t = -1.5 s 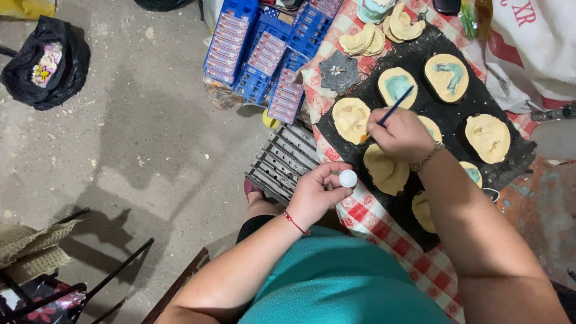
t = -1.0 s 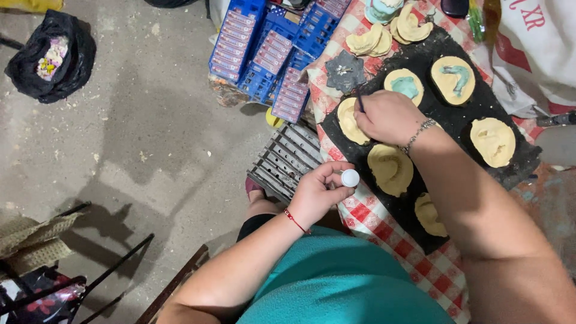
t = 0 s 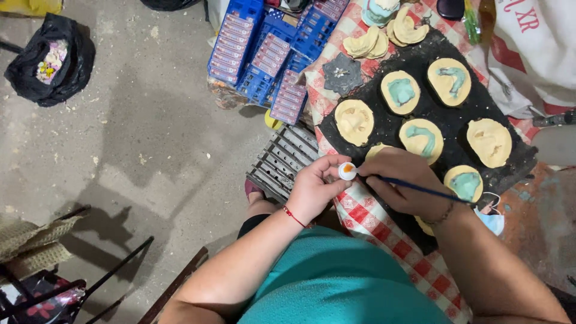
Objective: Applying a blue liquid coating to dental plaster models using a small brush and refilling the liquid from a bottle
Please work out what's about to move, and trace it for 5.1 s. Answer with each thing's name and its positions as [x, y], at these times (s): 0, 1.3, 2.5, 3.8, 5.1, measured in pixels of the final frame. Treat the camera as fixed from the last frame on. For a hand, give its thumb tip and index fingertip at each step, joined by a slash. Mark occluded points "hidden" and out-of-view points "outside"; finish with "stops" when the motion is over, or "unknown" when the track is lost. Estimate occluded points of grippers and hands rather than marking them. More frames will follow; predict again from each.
blue-handled paintbrush: [409, 185] [373, 108] [398, 86] [392, 115] [380, 89]
small white bottle cap: [347, 171] [345, 180] stops
left hand: [352, 184]/[350, 161] [350, 195]/[349, 172] stops
right hand: [364, 174]/[357, 174] [363, 119]/[368, 120] [382, 100]/[383, 101] [369, 105]/[366, 107] [355, 97]/[350, 103]

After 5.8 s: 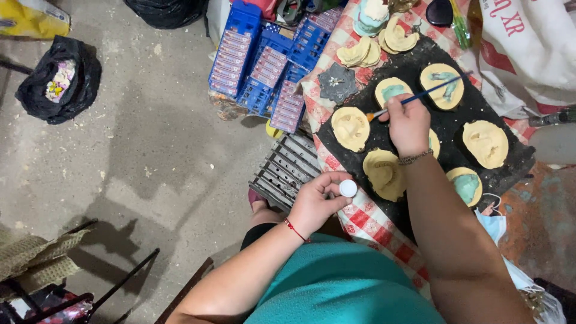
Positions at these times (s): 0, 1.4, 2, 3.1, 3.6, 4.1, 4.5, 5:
blue-handled paintbrush: [419, 95] [380, 144] [381, 128] [379, 114] [365, 113] [373, 112] [397, 124] [404, 111]
right hand: [394, 100]/[389, 105] [354, 139]/[352, 139] [363, 129]/[364, 134] [361, 115]/[361, 117] [347, 116]/[349, 117] [347, 114]/[344, 115] [375, 129]/[376, 136] [397, 108]/[392, 110]

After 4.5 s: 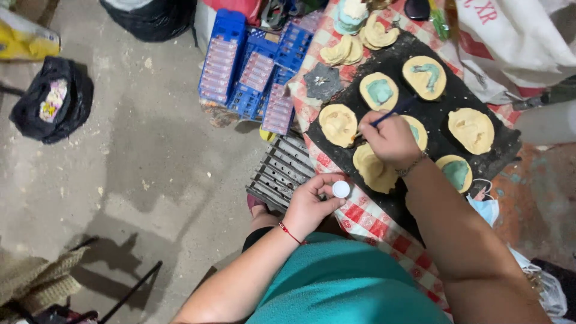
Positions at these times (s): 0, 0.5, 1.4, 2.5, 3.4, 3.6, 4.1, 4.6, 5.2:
blue-handled paintbrush: [383, 118] [389, 105] outside outside outside outside outside outside outside
small white bottle cap: [341, 189] [341, 190] [358, 192] [442, 245] [451, 265] [454, 272] [483, 281] [454, 235] [360, 185]
translucent white plastic bottle: [547, 123] [547, 123] outside outside outside outside outside outside outside
left hand: [346, 203]/[343, 179] [347, 205]/[344, 180] [368, 206]/[360, 185] [431, 270]/[467, 226] [439, 293]/[475, 243] [442, 298]/[485, 250] [469, 308]/[513, 257] [450, 258]/[472, 212] [365, 203]/[364, 172]
right hand: [362, 124]/[363, 131] [381, 102]/[378, 105] [575, 118]/outside [575, 235]/outside outside outside [574, 275]/outside outside outside

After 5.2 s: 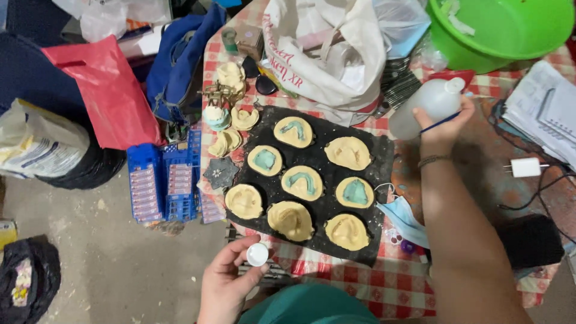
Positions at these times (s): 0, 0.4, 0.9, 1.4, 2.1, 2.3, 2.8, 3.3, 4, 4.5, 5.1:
blue-handled paintbrush: [445, 119] [450, 121] [296, 208] [277, 187] [274, 141] [271, 145] [282, 145] [266, 136] [252, 132] [259, 130] [289, 151]
small white bottle cap: [257, 255] [261, 231] [251, 212] [255, 209] [257, 225] stops
translucent white plastic bottle: [428, 106] [411, 118] stops
left hand: [267, 268]/[256, 241] [269, 242]/[263, 219] [257, 222]/[250, 198] [261, 218]/[255, 198] [262, 235]/[258, 213] stops
right hand: [417, 110]/[458, 98] [436, 120]/[460, 92] [265, 210]/[259, 208] [256, 193]/[257, 193] [267, 150]/[271, 156] [263, 154]/[267, 154] [264, 149]/[264, 148] [259, 139]/[263, 138] [246, 140]/[250, 138] [250, 143]/[253, 146] [275, 152]/[274, 151]

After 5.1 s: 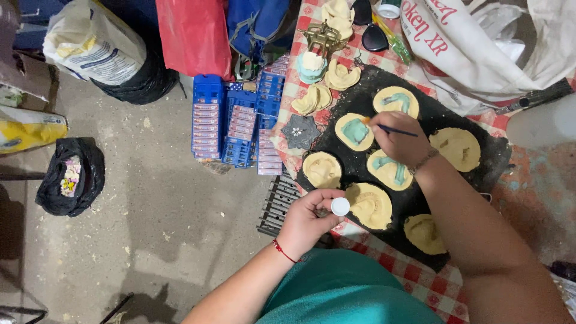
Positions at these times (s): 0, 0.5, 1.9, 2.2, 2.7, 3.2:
blue-handled paintbrush: [390, 129] [391, 128] [403, 131] [391, 204] [404, 244] [387, 126]
left hand: [344, 220]/[343, 194] [346, 220]/[343, 195] [344, 220]/[341, 195] [344, 219]/[340, 193] [345, 216]/[337, 190] [339, 221]/[330, 194]
right hand: [373, 126]/[371, 124] [374, 124]/[369, 123] [386, 131]/[381, 134] [376, 198]/[367, 198] [360, 229]/[351, 225] [367, 134]/[370, 139]

